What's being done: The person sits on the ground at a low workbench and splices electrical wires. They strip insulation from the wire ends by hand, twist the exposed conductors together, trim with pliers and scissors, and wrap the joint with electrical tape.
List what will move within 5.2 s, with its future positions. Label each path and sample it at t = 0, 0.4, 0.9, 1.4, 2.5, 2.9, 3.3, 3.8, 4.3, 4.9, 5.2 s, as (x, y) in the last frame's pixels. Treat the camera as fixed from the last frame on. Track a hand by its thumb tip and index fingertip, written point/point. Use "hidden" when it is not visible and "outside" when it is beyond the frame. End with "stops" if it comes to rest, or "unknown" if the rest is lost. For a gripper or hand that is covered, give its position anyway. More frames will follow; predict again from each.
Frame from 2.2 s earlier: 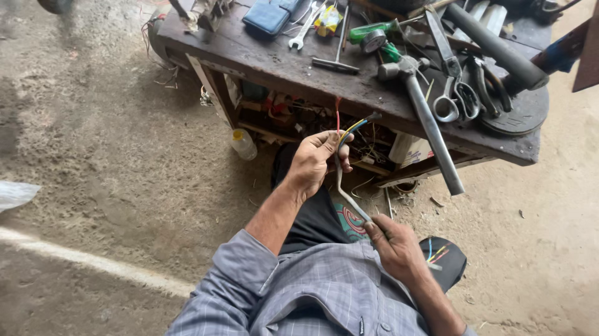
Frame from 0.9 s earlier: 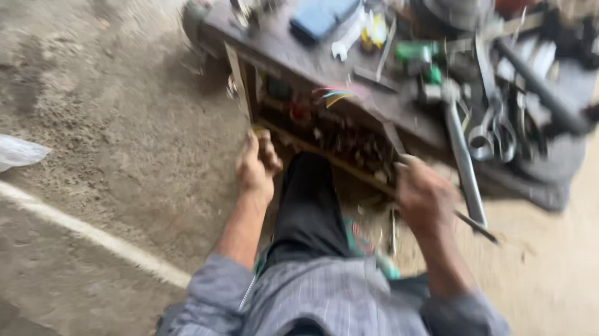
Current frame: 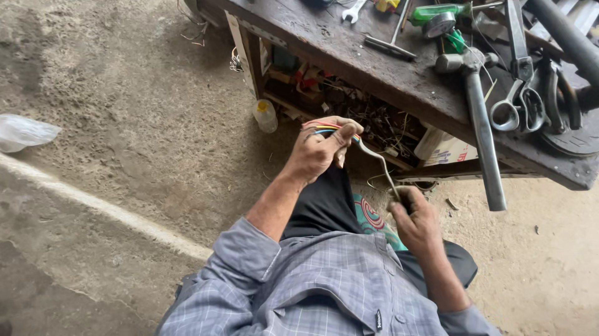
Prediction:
grey cable with red, yellow and blue cores: (395, 192) (392, 194) (410, 130) (365, 82) (396, 229) (429, 243) (425, 229) (451, 271) (448, 253) (430, 263) (477, 280)
left hand: (352, 128)/(360, 133) (308, 98)/(323, 116) (217, 98)/(261, 95) (248, 116)/(276, 123) (351, 126)/(355, 144) (289, 48)/(303, 81) (419, 162)/(427, 166) outside/(291, 16) (442, 190)/(451, 185) (404, 156)/(404, 174) (404, 80)/(402, 109)
right hand: (394, 201)/(392, 192) (401, 201)/(388, 203) (421, 85)/(427, 88) (360, 75)/(374, 85) (397, 235)/(403, 224) (432, 247)/(438, 234) (422, 238)/(432, 222) (445, 267)/(458, 263) (437, 251)/(449, 250) (419, 263)/(434, 261) (469, 267)/(479, 272)

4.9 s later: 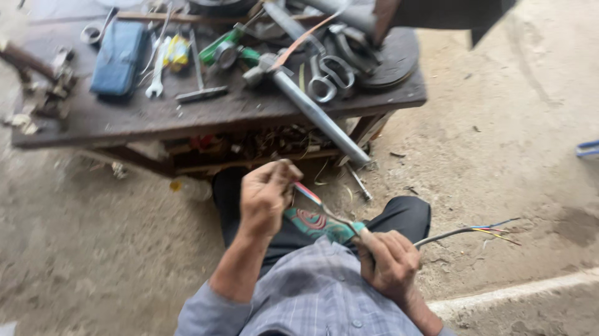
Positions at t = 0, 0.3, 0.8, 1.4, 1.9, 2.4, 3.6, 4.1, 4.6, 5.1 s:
grey cable with red, yellow and blue cores: (361, 236) (411, 223) (374, 184) (383, 163) (392, 156) (390, 146) (391, 142) (390, 145) (388, 147) (384, 143)
paired thin white motor lead wires: hidden (504, 31) (504, 31) (504, 31) (504, 31) (504, 31) (490, 24) (496, 22) (496, 23) (472, 32)
left hand: (282, 163)/(295, 177) (224, 113)/(244, 133) (398, 137)/(404, 133) (409, 149)/(411, 149) (411, 142)/(424, 134) (410, 150)/(414, 144) (457, 89)/(465, 91) (459, 94)/(463, 101) (461, 100)/(459, 105) (445, 102)/(450, 97)
right hand: (358, 240)/(366, 231) (399, 216)/(408, 214) (370, 201)/(368, 197) (432, 141)/(437, 122) (446, 125)/(456, 122) (435, 151)/(437, 141) (469, 102)/(507, 76) (468, 106)/(485, 89) (474, 113)/(485, 100) (453, 95)/(458, 107)

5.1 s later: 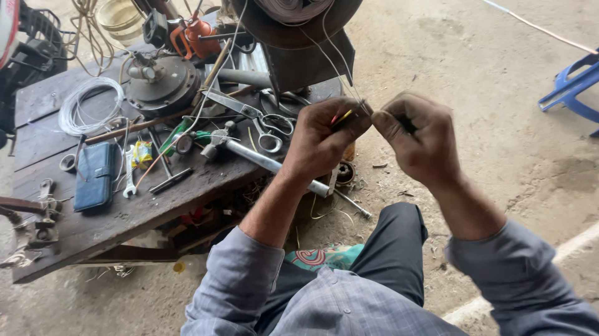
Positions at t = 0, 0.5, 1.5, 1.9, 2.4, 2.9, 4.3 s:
left hand: (368, 121)/(371, 116) (358, 128)/(362, 124) (356, 133)/(358, 131) (358, 132)/(361, 130) (357, 133)/(359, 132) (359, 135)/(362, 135) (327, 151)/(327, 141)
right hand: (372, 113)/(382, 120) (363, 129)/(372, 118) (367, 139)/(383, 130) (388, 124)/(385, 115) (388, 120)/(373, 136) (381, 139)/(370, 145) (379, 119)/(377, 129)

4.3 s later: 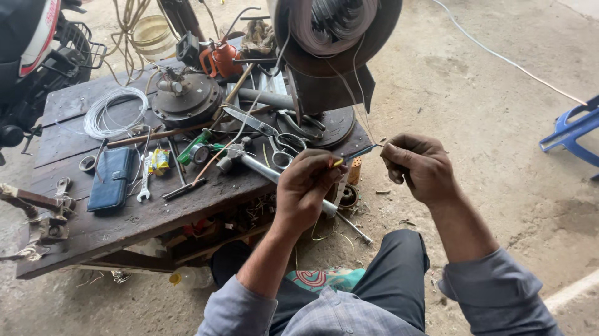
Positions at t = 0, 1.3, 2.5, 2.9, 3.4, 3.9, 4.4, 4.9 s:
grey cable with red, yellow and blue cores: (340, 182) (331, 189) (337, 184) (338, 174) (343, 160) (353, 151) (359, 145) (362, 144)
paired thin white motor lead wires: (360, 103) (353, 90) stops
single white motor lead wire: (255, 105) (340, 76) (344, 88) (343, 85) (351, 87) (358, 83) (360, 80) (361, 78)
left hand: (338, 171)/(339, 162) (318, 177)/(317, 173) (360, 145)/(374, 142) (364, 146)/(374, 144) (370, 147)/(377, 141) (378, 142)/(385, 131) (382, 137)/(388, 125) (386, 135)/(393, 124)
right hand: (388, 146)/(386, 155) (352, 126)/(348, 123) (381, 161)/(388, 157) (385, 148)/(386, 138) (388, 155)/(416, 108) (405, 127)/(404, 127) (395, 145)/(404, 131) (402, 135)/(404, 135)

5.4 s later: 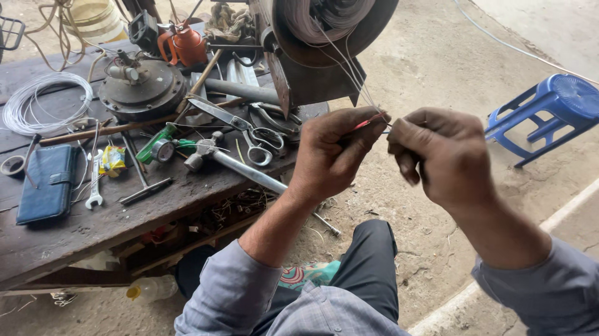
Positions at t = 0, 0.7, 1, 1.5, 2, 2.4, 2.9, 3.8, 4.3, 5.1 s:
grey cable with red, yellow and blue cores: (352, 135) (348, 137) (348, 138) (345, 138) (342, 141) (334, 158) (328, 169) (356, 161) (349, 185) (352, 174)
single white motor lead wire: (348, 68) (347, 67) (347, 68) (345, 68) (342, 71) (345, 75) (333, 73) (335, 66) stops
single white motor lead wire: (519, 51) (519, 51) (519, 51) (519, 51) (519, 51) (519, 51) (519, 51) (464, 42) (391, 34) (378, 55)
left hand: (377, 129)/(382, 114) (375, 130)/(380, 116) (374, 133)/(380, 117) (371, 134)/(378, 121) (367, 137)/(372, 124) (307, 133)/(333, 134) (337, 139)/(330, 134) (369, 185)/(382, 171) (371, 162)/(377, 154) (389, 146)/(394, 138)
right hand: (401, 115)/(394, 132) (398, 129)/(396, 130) (389, 138)/(400, 130) (387, 145)/(399, 128) (400, 142)/(406, 128) (396, 112)/(402, 122) (378, 136)/(390, 137) (506, 3)/(464, 12) (407, 82)/(403, 86) (402, 156)/(401, 147)

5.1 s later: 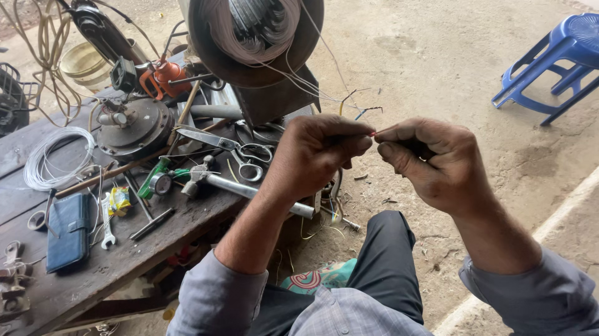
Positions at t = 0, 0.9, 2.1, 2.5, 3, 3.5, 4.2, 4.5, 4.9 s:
grey cable with red, yellow and blue cores: (337, 177) (322, 186) (317, 190) (318, 193) (320, 191) (324, 183) (319, 192) (316, 197) (320, 194)
single white motor lead wire: (332, 58) (334, 65) (327, 64) (329, 66) (330, 68) (320, 65) (316, 53) (323, 67) (321, 67)
left hand: (367, 143)/(373, 134) (363, 133)/(367, 127) (352, 133)/(355, 127) (354, 136)/(360, 130) (350, 136)/(352, 129) (342, 138)/(345, 131) stops
right hand: (384, 151)/(381, 142) (371, 141)/(373, 133) (368, 148)/(384, 126) (373, 142)/(366, 143) (364, 142)/(363, 138) (356, 135)/(351, 142) (363, 142)/(368, 126) (359, 143)/(366, 133) (349, 150)/(370, 130)

